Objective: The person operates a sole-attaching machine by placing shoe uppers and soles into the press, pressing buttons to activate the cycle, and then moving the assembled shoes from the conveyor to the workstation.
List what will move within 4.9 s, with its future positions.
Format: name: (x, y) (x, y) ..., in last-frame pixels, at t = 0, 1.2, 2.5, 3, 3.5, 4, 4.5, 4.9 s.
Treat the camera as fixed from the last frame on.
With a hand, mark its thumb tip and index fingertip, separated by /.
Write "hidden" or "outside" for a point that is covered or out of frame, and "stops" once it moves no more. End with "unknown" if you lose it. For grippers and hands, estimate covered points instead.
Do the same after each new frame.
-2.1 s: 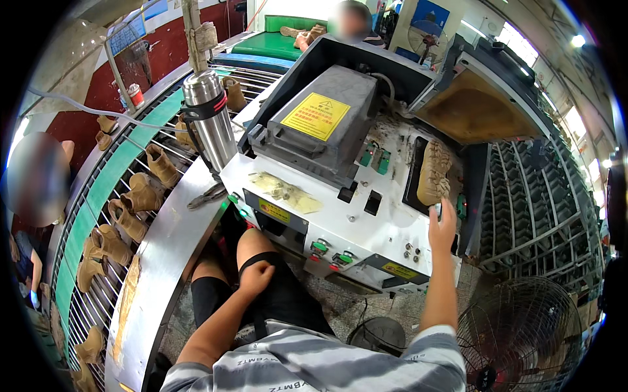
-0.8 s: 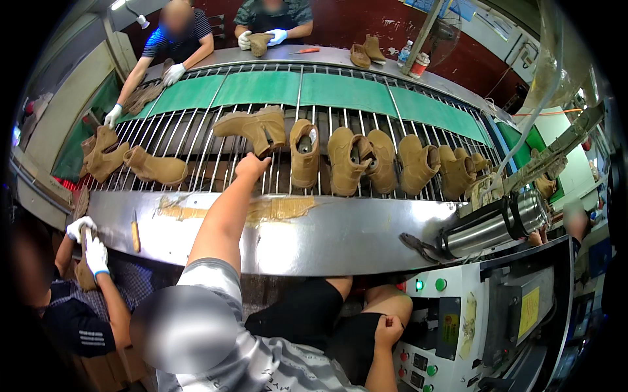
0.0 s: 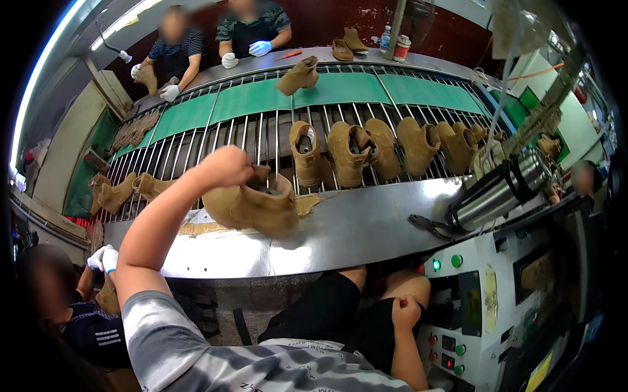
tan suede boot: (253, 205) (322, 243) (329, 258) (333, 253) (418, 275) (537, 285) (539, 271) (537, 269)
tan suede boot: (537, 271) (542, 267) (290, 200) (284, 147) (281, 154) stops
left hand: (248, 169)/(240, 173) (273, 237)/(274, 234) (266, 230)/(288, 215) (289, 156)/(276, 157) (304, 220)/(305, 222) (308, 235)/(310, 235) stops
right hand: (398, 298)/(400, 303) (520, 275)/(536, 274) (358, 264)/(391, 231) (339, 268)/(365, 247) (441, 294)/(411, 269) (543, 299)/(556, 287) (550, 264)/(553, 270) (545, 260)/(547, 268)

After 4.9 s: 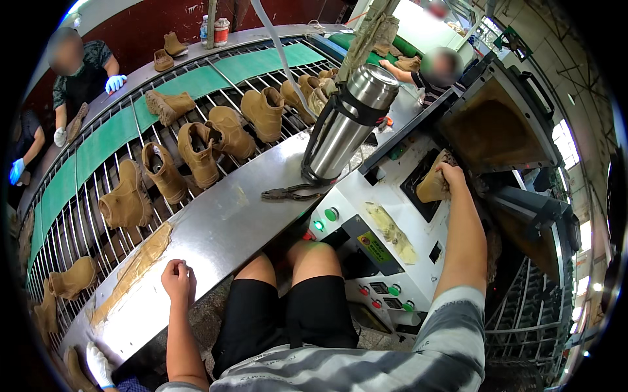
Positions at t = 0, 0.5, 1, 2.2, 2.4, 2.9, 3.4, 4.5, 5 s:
tan suede boot: hidden (489, 255) (489, 255) (489, 255) (489, 255) (489, 255) (489, 255) (499, 282) (394, 276)
left hand: (180, 264)/(183, 263) (179, 263)/(181, 263) (177, 264)/(179, 263) (173, 264)/(175, 262) (171, 263)/(173, 262) (171, 263)/(172, 261) (290, 241)/(283, 231) (313, 262)/(315, 261) (326, 329)/(336, 282)
right hand: (440, 167)/(448, 172) (427, 176)/(439, 172) (425, 176)/(434, 174) (427, 184)/(438, 174) (424, 182)/(434, 173) (422, 184)/(432, 172) (444, 213)/(458, 200) (475, 291)/(494, 295) (366, 319)/(382, 286)

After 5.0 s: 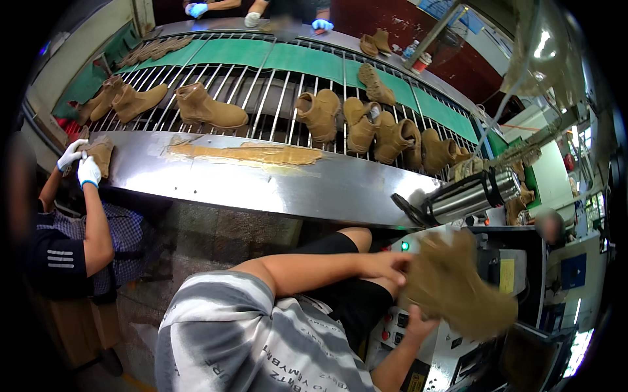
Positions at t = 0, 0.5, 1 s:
tan suede boot: (456, 286) (261, 109) (285, 103)
left hand: (402, 284)/(424, 265) (252, 118)/(252, 113) (289, 121)/(275, 105)
right hand: (414, 307)/(435, 298) (359, 285)/(365, 277) (350, 265)/(354, 258)

